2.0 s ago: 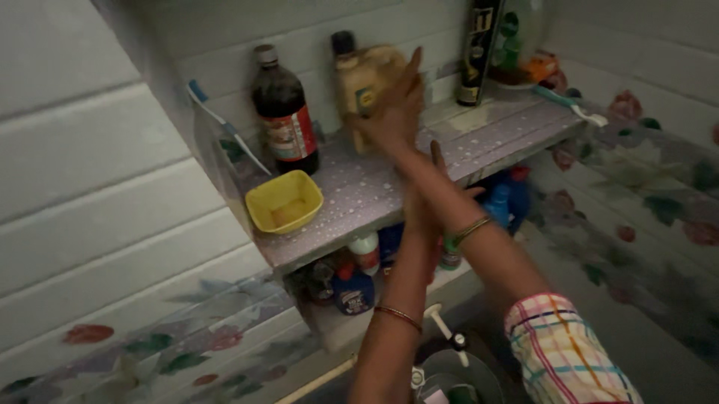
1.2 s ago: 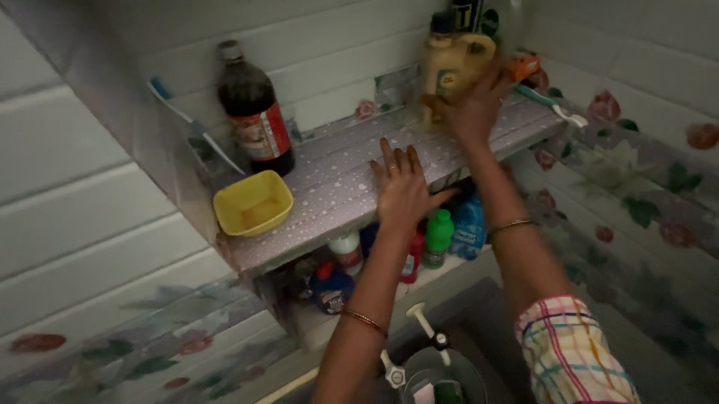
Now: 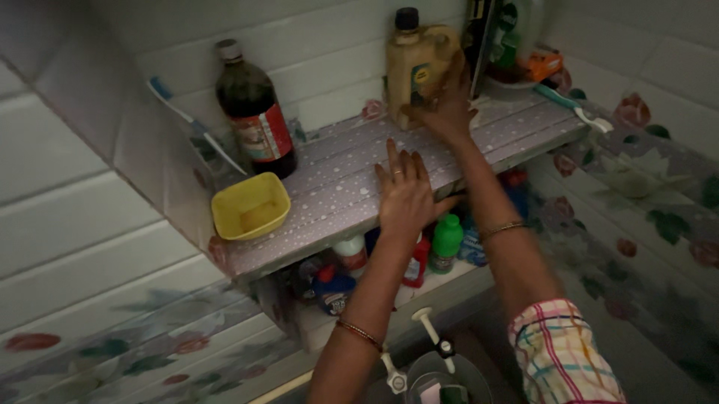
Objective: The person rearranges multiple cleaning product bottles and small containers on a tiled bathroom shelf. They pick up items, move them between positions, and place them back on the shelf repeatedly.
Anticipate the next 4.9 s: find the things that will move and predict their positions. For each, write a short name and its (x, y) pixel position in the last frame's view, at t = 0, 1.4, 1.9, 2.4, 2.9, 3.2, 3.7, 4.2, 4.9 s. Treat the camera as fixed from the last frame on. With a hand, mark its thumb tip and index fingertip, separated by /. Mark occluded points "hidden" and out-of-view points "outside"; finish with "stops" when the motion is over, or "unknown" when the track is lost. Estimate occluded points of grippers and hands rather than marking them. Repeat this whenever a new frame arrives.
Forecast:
tan plastic jug with black cap: (422, 72) (438, 82) stops
red Harpic bottle with white cap: (417, 261) (417, 261) (416, 250) (409, 266) (397, 288) (391, 138) (388, 107) (394, 79) (385, 65)
left hand: (462, 201)/(413, 154) (448, 212)/(439, 154) (434, 264)/(397, 227) (429, 269)/(406, 251) (455, 300)/(398, 255) (439, 134)/(370, 97) (422, 107)/(366, 77) (407, 142)/(378, 111) (399, 118)/(365, 103)
right hand: (406, 111)/(459, 54) (456, 211)/(458, 163) (445, 222)/(462, 161) (467, 207)/(461, 161) (445, 215)/(459, 162) (440, 220)/(458, 161) (441, 223)/(462, 161) (437, 223)/(462, 162) (442, 227)/(465, 164)

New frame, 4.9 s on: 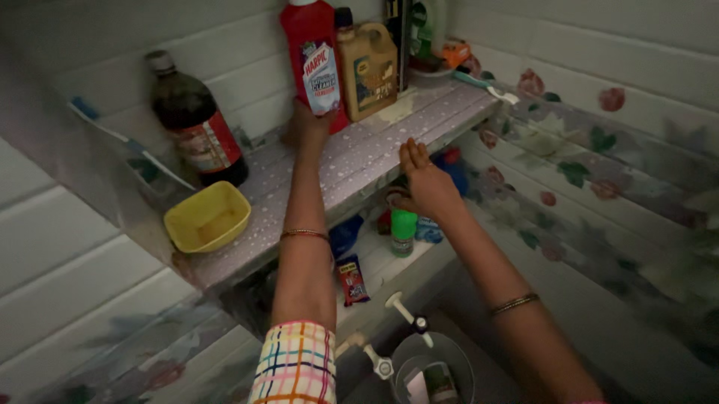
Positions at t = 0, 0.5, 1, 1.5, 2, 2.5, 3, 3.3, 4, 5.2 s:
bright green Helper bottle: (403, 229) (403, 229) (403, 229) (403, 229) (403, 229) (403, 223) (401, 225) (426, 239) (465, 183) (260, 98)
left hand: (338, 113)/(303, 103) (336, 112)/(303, 101) (342, 89)/(295, 69) (401, 144)/(354, 109) (401, 144)/(355, 102) (403, 146)/(351, 102) (400, 144)/(356, 102) (401, 143)/(355, 108) (399, 159)/(387, 169) (311, 173)/(289, 149)
right hand: (397, 203)/(405, 142) (398, 206)/(406, 143) (397, 203)/(408, 141) (397, 206)/(407, 143) (401, 189)/(400, 150) (392, 234)/(415, 211) (389, 243)/(400, 223) (409, 257)/(427, 236) (433, 196)/(489, 166) (294, 140)/(307, 116)

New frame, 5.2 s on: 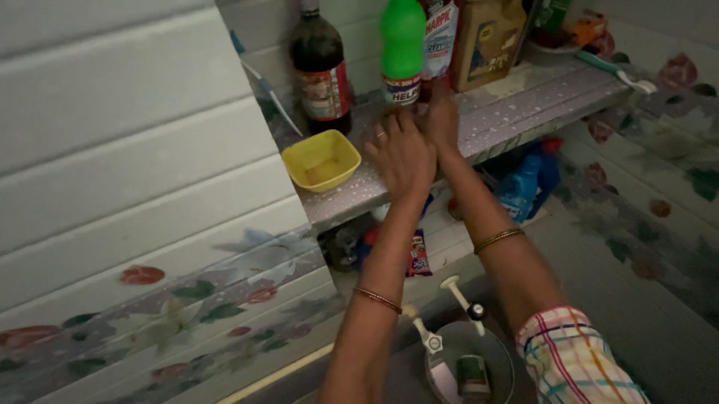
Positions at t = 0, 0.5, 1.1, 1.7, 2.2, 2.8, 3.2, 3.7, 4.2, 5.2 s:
light blue Comfort bottle: (519, 191) (519, 191) (519, 191) (519, 191) (519, 191) (519, 191) (516, 197) (504, 201) (586, 184) (591, 21)
left hand: (419, 139)/(401, 112) (416, 133)/(405, 108) (415, 130)/(410, 110) (421, 135)/(413, 115) (428, 128)/(412, 116) (501, 140)/(481, 91) (509, 142)/(492, 85) (505, 148)/(495, 90) (506, 145)/(487, 91) (511, 145)/(493, 96)
right hand: (404, 104)/(422, 82) (409, 106)/(419, 87) (420, 112)/(429, 110) (414, 110)/(412, 99) (521, 140)/(520, 105) (549, 161)/(538, 135) (511, 196)/(536, 173) (484, 214)/(512, 196) (548, 203)/(590, 186) (563, 59)/(607, 23)

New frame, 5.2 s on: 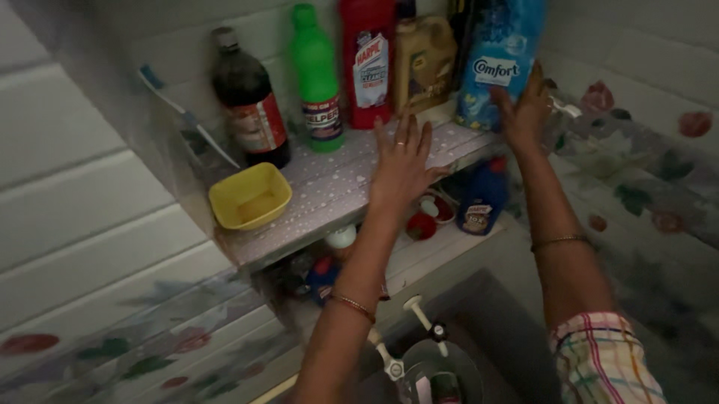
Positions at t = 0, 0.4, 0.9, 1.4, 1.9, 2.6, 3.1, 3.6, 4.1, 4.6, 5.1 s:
light blue Comfort bottle: (499, 58) (497, 52) (514, 62) stops
dark blue Harpic bottle with red cap: (482, 199) (482, 199) (482, 199) (482, 199) (484, 186) (472, 219) (465, 248) (574, 182) (515, 87) (462, 74) (450, 83)
left hand: (448, 171)/(428, 123) (451, 171)/(429, 123) (449, 170)/(423, 124) (446, 170)/(416, 123) (445, 171)/(415, 125) (446, 171)/(413, 128) (449, 164)/(409, 129) (450, 165)/(411, 129) (428, 157)/(418, 116) (428, 157)/(413, 119) (431, 153)/(412, 116)
right hand: (493, 88)/(529, 54) (490, 86)/(519, 59) (506, 104)/(526, 83) (506, 182)/(523, 167) (474, 204)/(494, 186) (455, 237)/(475, 231) (453, 264)/(470, 254) (511, 207)/(532, 196) (479, 123)/(510, 93) (446, 101)/(466, 71) (492, 159)/(487, 141)

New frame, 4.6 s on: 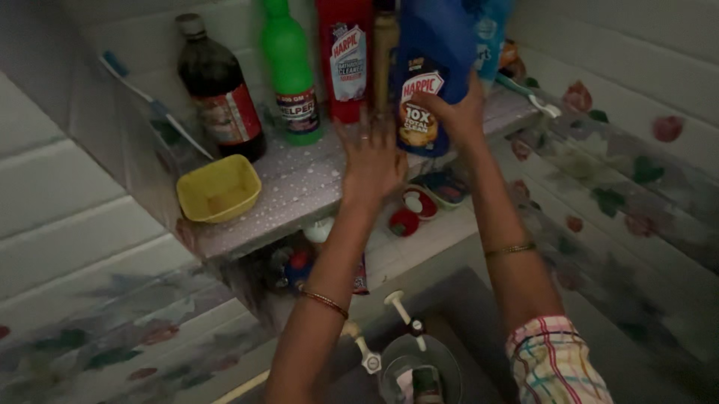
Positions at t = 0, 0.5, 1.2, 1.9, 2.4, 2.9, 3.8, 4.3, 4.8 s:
dark blue Harpic bottle with red cap: (433, 70) (424, 78) (423, 59) (439, 44) (442, 43) (446, 62) (430, 73) stops
white Wonder Clean bottle: (318, 232) (318, 232) (318, 232) (318, 232) (318, 232) (318, 232) (330, 241) (330, 242) (336, 243)
left hand: (402, 153)/(388, 114) (405, 149)/(386, 111) (454, 132)/(387, 76) (459, 115)/(397, 63) (461, 113)/(397, 66) (449, 149)/(431, 100) (333, 220)/(316, 225) (341, 230)/(327, 224) (349, 244)/(339, 228)
right hand: (418, 97)/(439, 66) (467, 157)/(461, 138) (452, 174)/(452, 144) (443, 180)/(455, 144) (446, 178)/(452, 144) (446, 176)/(453, 145) (440, 176)/(454, 147) stops

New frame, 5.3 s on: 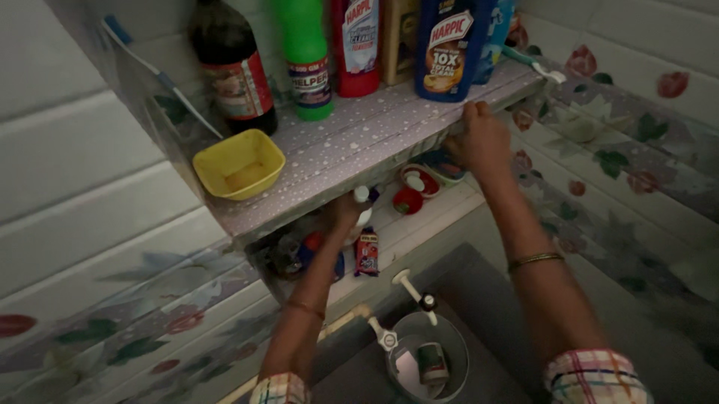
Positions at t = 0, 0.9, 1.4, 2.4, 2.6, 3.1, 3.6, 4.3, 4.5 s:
white Wonder Clean bottle: (359, 213) (403, 100) (413, 42) (415, 31) (417, 26) (411, 30) (410, 30) (403, 68) (403, 68)
left hand: (377, 202)/(365, 183) (420, 57)/(378, 39) outside outside (440, 16)/outside (429, 81)/(382, 32) (432, 78)/(374, 26) (423, 123)/(377, 82) (428, 121)/(379, 78)

